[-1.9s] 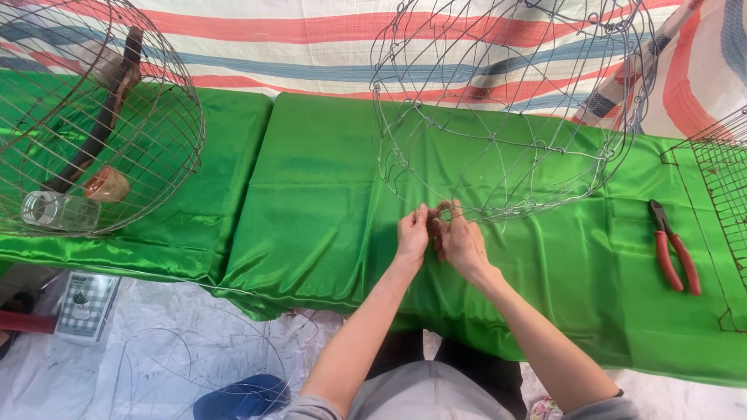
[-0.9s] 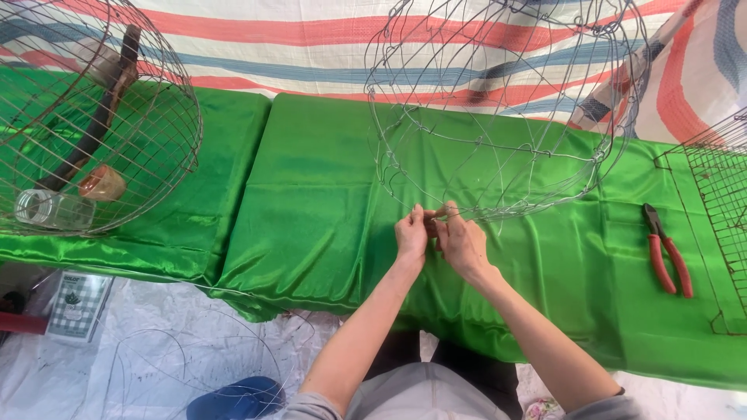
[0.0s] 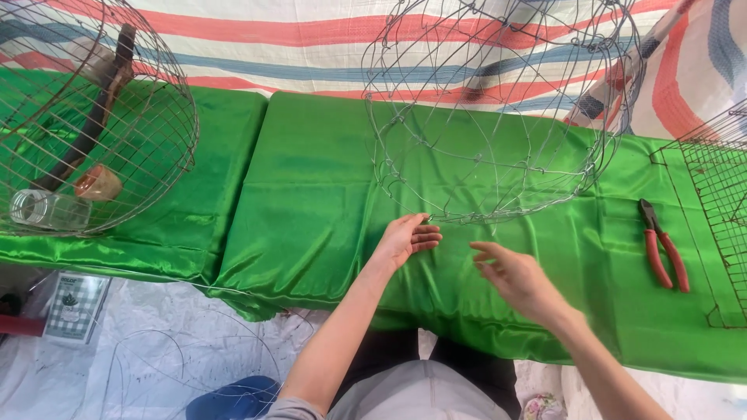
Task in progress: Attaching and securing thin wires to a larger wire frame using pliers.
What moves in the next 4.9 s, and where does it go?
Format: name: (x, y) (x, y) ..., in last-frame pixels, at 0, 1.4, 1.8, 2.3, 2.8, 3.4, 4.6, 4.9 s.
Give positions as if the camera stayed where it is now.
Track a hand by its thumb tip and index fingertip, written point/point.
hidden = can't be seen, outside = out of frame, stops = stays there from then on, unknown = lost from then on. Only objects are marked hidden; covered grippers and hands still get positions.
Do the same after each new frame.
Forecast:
left hand: (420, 213)/(427, 217) (350, 131)/(339, 112) (392, 129)/(374, 105) (382, 137)/(372, 117) (375, 136)/(377, 123) (360, 140)/(345, 126) (420, 227)/(427, 219) (425, 224)/(427, 223)
right hand: (485, 270)/(473, 246) (678, 128)/(675, 111) (627, 137)/(622, 129) (606, 150)/(604, 125) (599, 149)/(601, 123) (536, 223)/(522, 219) (420, 249)/(421, 230) (487, 275)/(475, 261)

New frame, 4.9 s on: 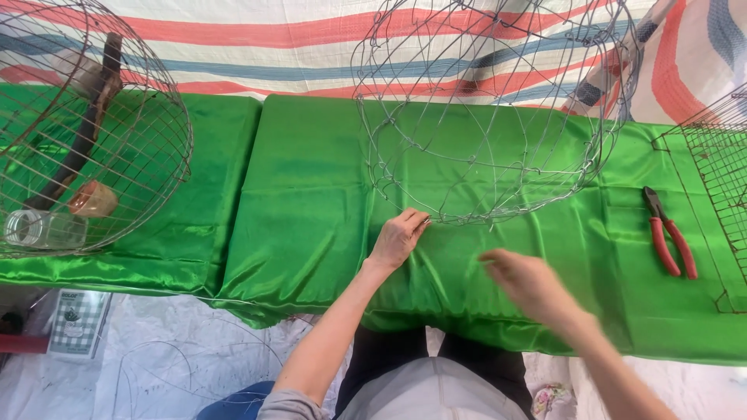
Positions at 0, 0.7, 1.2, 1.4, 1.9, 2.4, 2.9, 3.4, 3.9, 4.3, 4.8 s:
round silver wire frame: (496, 93) (496, 95) (499, 98) (499, 95) (496, 97) (499, 94) (507, 90) (512, 72) (516, 67) stops
red-handled pliers: (665, 230) (670, 225) (675, 219) (664, 221) (474, 255) (473, 248) (479, 255) (492, 245) (492, 232) (497, 229) (503, 233)
left hand: (428, 223)/(430, 221) (432, 226)/(433, 218) (435, 228)/(432, 213) (430, 225)/(431, 217) (427, 227)/(432, 216) (435, 223)/(436, 205) (440, 212)/(437, 215) (455, 181)/(443, 197) (462, 171)/(446, 190) (457, 170)/(447, 190) (463, 171)/(456, 187)
right hand: (494, 273)/(482, 259) (650, 230)/(680, 252) (671, 237)/(686, 246) (664, 235)/(656, 238) (475, 260)/(471, 265) (470, 259)/(468, 247) (477, 268)/(474, 251) (485, 267)/(477, 232) (485, 256)/(474, 218) (486, 252)/(479, 209) (486, 254)/(478, 207)

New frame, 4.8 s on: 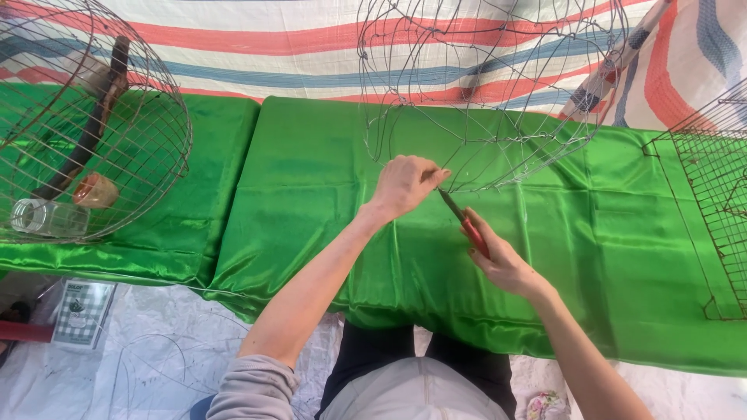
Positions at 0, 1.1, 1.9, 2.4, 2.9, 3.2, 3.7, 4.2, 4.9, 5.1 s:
red-handled pliers: (468, 226) (463, 222) (460, 215) stops
right hand: (468, 253)/(462, 207) (466, 244)/(463, 199) (465, 244)/(458, 198) (465, 248)/(454, 198) (464, 242)/(456, 193) (461, 242)/(451, 195) (462, 241)/(454, 195) (465, 237)/(456, 197) stops

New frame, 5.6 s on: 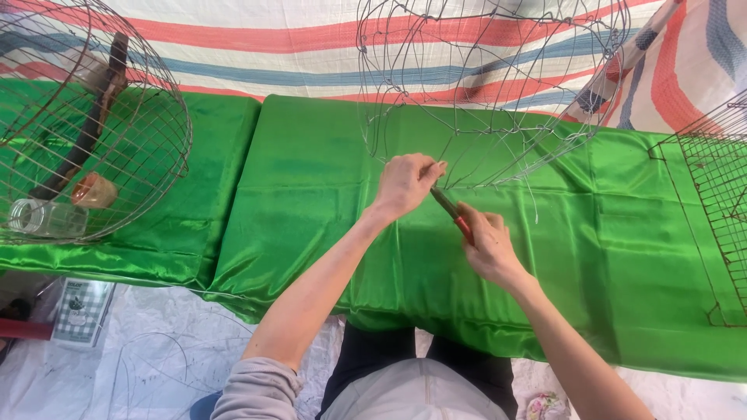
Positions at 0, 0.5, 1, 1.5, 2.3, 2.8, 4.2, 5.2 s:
red-handled pliers: (460, 222) (460, 226) (461, 226) (457, 218) (454, 218) (481, 234) (476, 222) (483, 241)
right hand: (466, 240)/(459, 206) (459, 240)/(459, 207) (451, 239)/(455, 202) (449, 229)/(452, 198) (445, 227)/(451, 195) (482, 254)/(479, 216) (481, 242)/(474, 205) (479, 260)/(477, 227)

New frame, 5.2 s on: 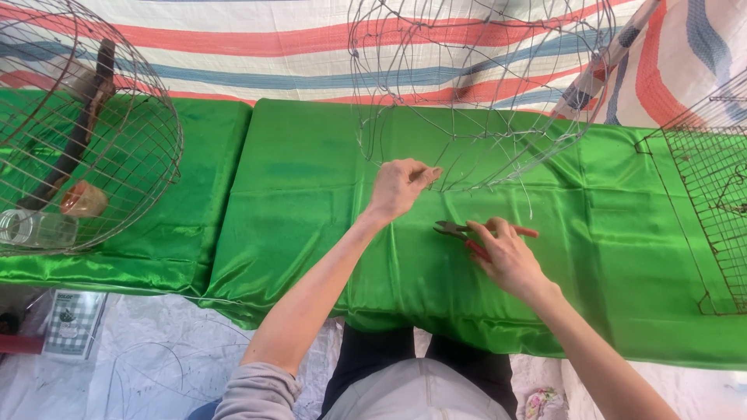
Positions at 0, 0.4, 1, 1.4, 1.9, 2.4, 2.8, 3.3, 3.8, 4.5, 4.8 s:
left hand: (437, 172)/(436, 184) (437, 173)/(436, 183) (436, 186)/(437, 180) (438, 186)/(439, 187) (441, 186)/(439, 188) (438, 189)/(437, 189) (427, 202)/(426, 178) (434, 200)/(431, 196) (439, 200)/(428, 204) (442, 201)/(431, 206) (436, 204)/(428, 204)
right hand: (475, 258)/(472, 225) (453, 219)/(459, 192) (436, 199)/(432, 191) (438, 197)/(433, 188) (441, 194)/(436, 194) (441, 192)/(441, 188) (437, 197)/(435, 186) (439, 195)/(434, 189) (439, 195)/(435, 191) (442, 196)/(438, 199) (442, 205)/(438, 189)

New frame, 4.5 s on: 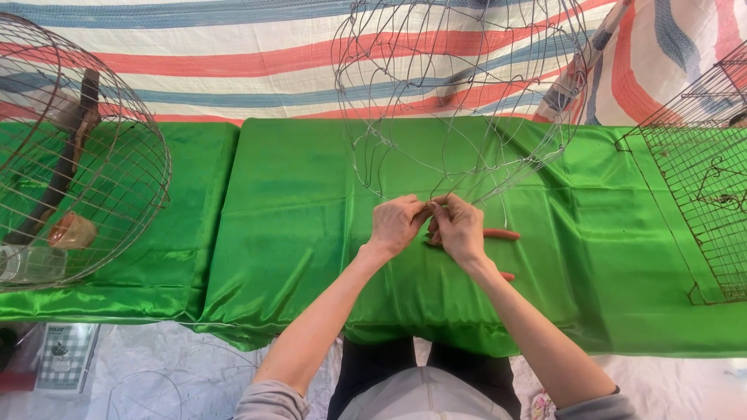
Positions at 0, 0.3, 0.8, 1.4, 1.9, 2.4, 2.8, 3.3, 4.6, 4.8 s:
round silver wire frame: (461, 91) (460, 90) (462, 99) (465, 103) (467, 96) (467, 67) (469, 69) (467, 72) (468, 74) (468, 78)
red-handled pliers: (476, 244) (476, 244) (467, 248) (467, 244) (468, 244) (471, 238) (478, 234) (514, 249) (478, 211) (478, 205)
left hand: (433, 211)/(423, 216) (428, 213)/(420, 214) (418, 230)/(424, 217) (391, 237)/(394, 229) (413, 220)/(411, 218) (419, 189)/(416, 184) (416, 192)/(414, 186) (414, 192)/(412, 187) (417, 194)/(409, 186) (421, 194)/(413, 188)
right hand: (433, 206)/(429, 209) (433, 215)/(428, 199) (474, 269)/(481, 231) (489, 252)/(481, 235) (480, 248)/(481, 233) (471, 253)/(467, 235) (471, 250)/(470, 227) (513, 250)/(494, 253) (483, 232)/(493, 220) (480, 221)/(495, 210)

